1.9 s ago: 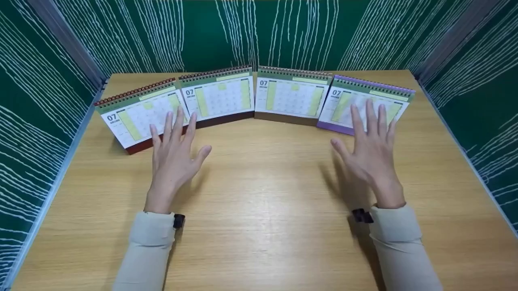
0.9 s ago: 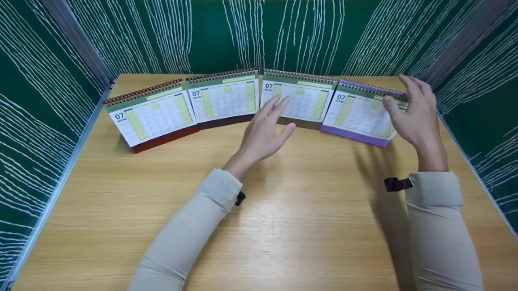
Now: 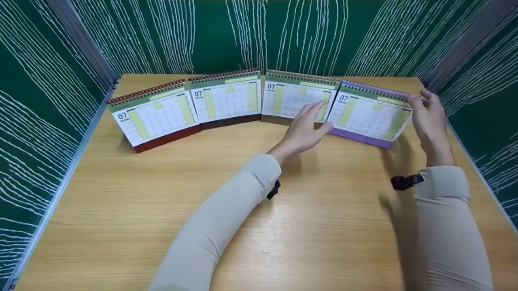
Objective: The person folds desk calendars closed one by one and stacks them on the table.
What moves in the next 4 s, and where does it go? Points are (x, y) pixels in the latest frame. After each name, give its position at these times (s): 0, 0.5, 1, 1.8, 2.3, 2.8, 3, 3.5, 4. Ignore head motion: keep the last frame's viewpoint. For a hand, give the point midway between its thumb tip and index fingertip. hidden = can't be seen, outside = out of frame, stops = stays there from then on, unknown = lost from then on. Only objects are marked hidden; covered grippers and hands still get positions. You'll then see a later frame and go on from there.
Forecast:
left hand: (340, 110) (348, 110) stops
right hand: (430, 89) (425, 96) (425, 96) (422, 97) (424, 92) (424, 91) (426, 87) (430, 82) (435, 82)

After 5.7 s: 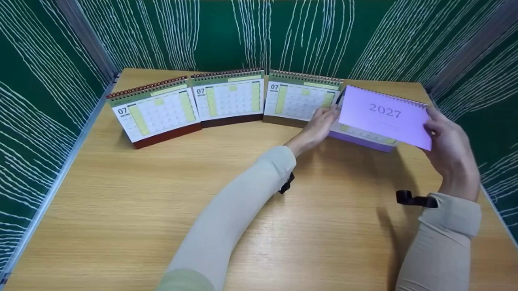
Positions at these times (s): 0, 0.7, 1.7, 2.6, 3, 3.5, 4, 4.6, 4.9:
purple desk calendar: (380, 118) (378, 122) (377, 120) (376, 119) (376, 118) (377, 119) (380, 122) (378, 125) (368, 125)
left hand: (346, 106) (346, 106) (348, 109) (349, 109) (350, 110) (350, 111) (352, 113) (346, 115) (335, 115)
right hand: (438, 106) (428, 115) (425, 117) (423, 114) (425, 115) (428, 115) (431, 114) (431, 114) (421, 113)

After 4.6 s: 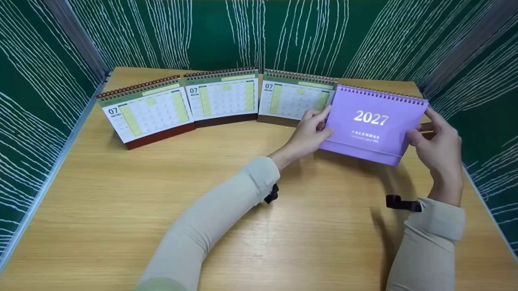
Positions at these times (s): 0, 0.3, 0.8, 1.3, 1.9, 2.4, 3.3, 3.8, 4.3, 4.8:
purple desk calendar: (372, 124) (363, 124) (334, 124) (304, 130) (285, 136) (279, 140) (277, 145) (277, 148) (276, 151) (275, 153)
left hand: (340, 115) (329, 114) (301, 112) (275, 115) (257, 120) (253, 124) (254, 127) (254, 129) (254, 132) (254, 134)
right hand: (425, 114) (415, 113) (388, 110) (356, 114) (333, 119) (327, 123) (322, 126) (320, 130) (318, 133) (317, 134)

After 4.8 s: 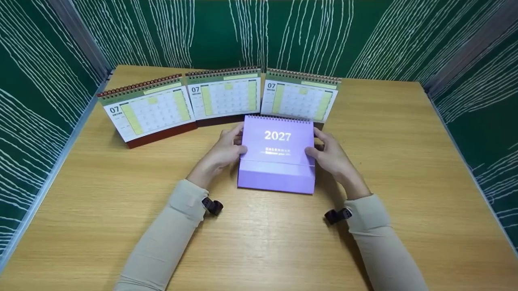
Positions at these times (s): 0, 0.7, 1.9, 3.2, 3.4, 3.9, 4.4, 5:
left hand: (256, 134) (257, 137) (257, 137) (256, 127) (257, 124) (265, 130) (272, 140) (273, 142)
right hand: (320, 135) (317, 138) (316, 143) (317, 133) (315, 131) (298, 138) unknown

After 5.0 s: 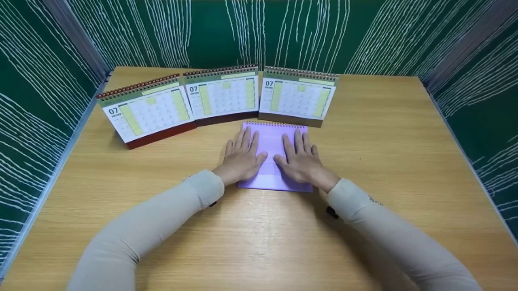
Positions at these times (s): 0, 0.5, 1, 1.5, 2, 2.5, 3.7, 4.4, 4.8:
right hand: (291, 142) (291, 142) (290, 141) (290, 141) (292, 143) (310, 136) (323, 150) (319, 148) (318, 144)

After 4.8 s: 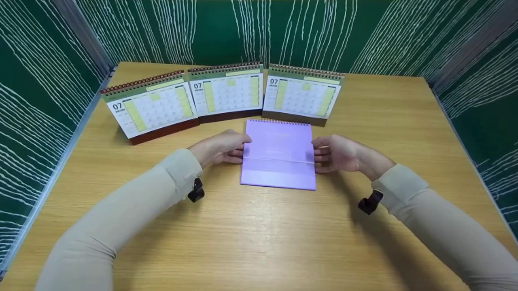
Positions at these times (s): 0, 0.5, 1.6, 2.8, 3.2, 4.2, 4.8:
purple desk calendar: (278, 154) (279, 154) (278, 151) (280, 145) (285, 145) (314, 150) (340, 151)
left hand: (258, 140) (256, 137) (257, 141) (258, 132) (262, 132) (290, 135) (315, 137)
right hand: (322, 144) (322, 142) (324, 142) (323, 134) (329, 132) (358, 139) (384, 140)

